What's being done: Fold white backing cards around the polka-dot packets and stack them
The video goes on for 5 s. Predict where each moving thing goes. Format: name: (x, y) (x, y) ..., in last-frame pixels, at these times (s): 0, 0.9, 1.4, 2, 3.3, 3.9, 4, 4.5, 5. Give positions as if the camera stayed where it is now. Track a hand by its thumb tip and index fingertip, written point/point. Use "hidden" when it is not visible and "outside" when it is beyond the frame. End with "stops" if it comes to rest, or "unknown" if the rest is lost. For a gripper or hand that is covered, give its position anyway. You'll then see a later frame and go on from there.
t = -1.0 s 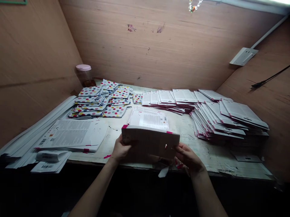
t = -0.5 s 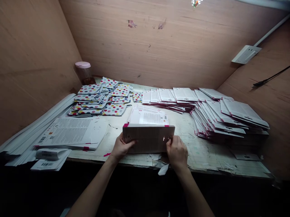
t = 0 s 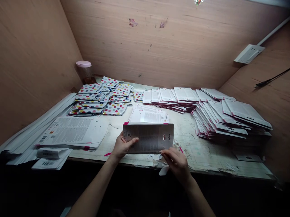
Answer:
bunch of white printed backing cards: (149, 138) (149, 139) (151, 141) (153, 142) (152, 142) (154, 145) (154, 145) (154, 146) (160, 140)
left hand: (138, 138)/(133, 129) (138, 141)/(133, 132) (138, 142)/(134, 132) (137, 141)/(134, 132) (136, 140)/(134, 132) (137, 142)/(135, 133) (136, 142)/(135, 133) (138, 142)/(135, 133) (120, 149)/(117, 133)
right hand: (165, 153)/(162, 154) (167, 138)/(170, 137) (169, 140)/(168, 137) (183, 141)/(175, 139) (186, 141)/(181, 146) (174, 145)/(170, 148) (174, 146)/(171, 149) (186, 151)/(181, 143) (181, 148)/(181, 143)

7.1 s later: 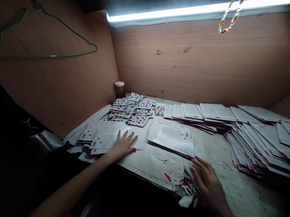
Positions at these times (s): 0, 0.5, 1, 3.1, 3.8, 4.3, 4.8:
bunch of white printed backing cards: (171, 137) (171, 137) (171, 137) (166, 134) (173, 138) (172, 146) (178, 163)
left hand: (136, 148)/(138, 137) (123, 153)/(133, 141) (108, 142)/(118, 140) unknown
right hand: (194, 170)/(192, 162) (182, 162)/(180, 156) (200, 176)/(197, 170) (164, 151)/(167, 134) (168, 142)/(171, 127) (170, 147)/(171, 132) (182, 179)/(180, 176)

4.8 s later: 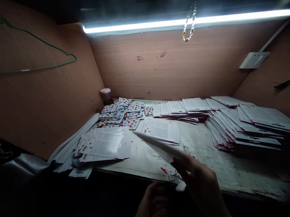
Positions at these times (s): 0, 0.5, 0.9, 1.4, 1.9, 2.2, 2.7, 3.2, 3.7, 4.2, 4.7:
bunch of white printed backing cards: (164, 151) (160, 163) (158, 158) (160, 173) (159, 180) (158, 180) (146, 166) (147, 174) (152, 179) (149, 175) (145, 171)
left hand: (165, 207)/(161, 183) (145, 162)/(139, 149) (144, 161)/(139, 151) (145, 172)/(141, 162) (144, 179)/(139, 171) (144, 181)/(138, 171) (137, 174)/(129, 164) (132, 179)/(125, 161) (135, 178)/(130, 164) (137, 179)/(130, 166) (134, 175)/(128, 168)
right hand: (173, 166)/(171, 164) (184, 165)/(185, 152) (180, 161)/(178, 156) (187, 172)/(182, 171) (184, 180)/(191, 171) (191, 176)/(190, 180) (191, 187)/(184, 185) (182, 166)/(181, 171) (187, 178)/(180, 177) (184, 172)/(182, 177) (204, 198)/(195, 196)

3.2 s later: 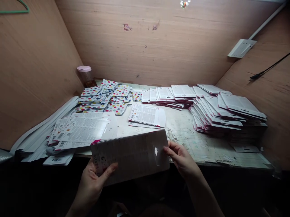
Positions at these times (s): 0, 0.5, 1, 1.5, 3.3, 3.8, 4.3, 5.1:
bunch of white printed backing cards: (131, 157) (137, 160) (134, 157) (130, 154) (73, 125) stops
thick bunch of white printed backing cards: (147, 116) (147, 116) (147, 116) (147, 116) (143, 114) (150, 143) (149, 145) (149, 154)
left hand: (115, 162)/(108, 147) (118, 161)/(114, 149) (120, 162)/(113, 151) (117, 159)/(112, 152) (136, 112)/(133, 109) (132, 138)/(131, 134) (136, 145)/(130, 134) (133, 151)/(126, 141)
right hand: (165, 147)/(163, 152) (168, 158)/(162, 157) (166, 152)/(163, 157) (181, 171)/(174, 170) (148, 109)/(164, 101) (164, 140)/(165, 136) (169, 146)/(165, 140) (176, 156)/(165, 149)

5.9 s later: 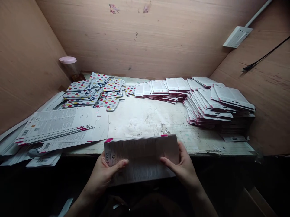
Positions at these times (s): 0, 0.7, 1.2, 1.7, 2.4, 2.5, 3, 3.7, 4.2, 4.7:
thick bunch of white printed backing cards: (142, 159) (130, 154) (133, 158) (134, 159) (138, 165) (139, 167) (149, 171) (143, 179) (135, 176) (135, 172)
left hand: (128, 160)/(122, 151) (119, 157)/(111, 146) (120, 161)/(111, 147) (121, 164)/(114, 154) (130, 171)/(121, 163) (129, 169)/(119, 156) (129, 167)/(127, 158) (124, 174)/(123, 164) (122, 174)/(116, 164) (126, 179)/(117, 170)
right hand: (164, 157)/(168, 145) (172, 158)/(169, 160) (159, 152)/(162, 144) (160, 156)/(160, 144) (160, 156)/(162, 144) (164, 161)/(161, 149) (182, 158)/(167, 161) (167, 172)/(162, 159) (168, 173)/(159, 168) (159, 162)/(159, 152)

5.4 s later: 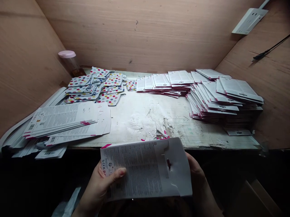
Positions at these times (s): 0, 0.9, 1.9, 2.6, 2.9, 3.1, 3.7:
thick bunch of white printed backing cards: (145, 169) (142, 170) (144, 135) (142, 133) stops
left hand: (126, 167)/(121, 158) (127, 168)/(121, 158) (129, 136)/(122, 128) stops
right hand: (181, 153)/(171, 157) (187, 158)/(188, 150) (160, 137)/(159, 133) (164, 137)/(162, 139) (164, 137)/(161, 136) stops

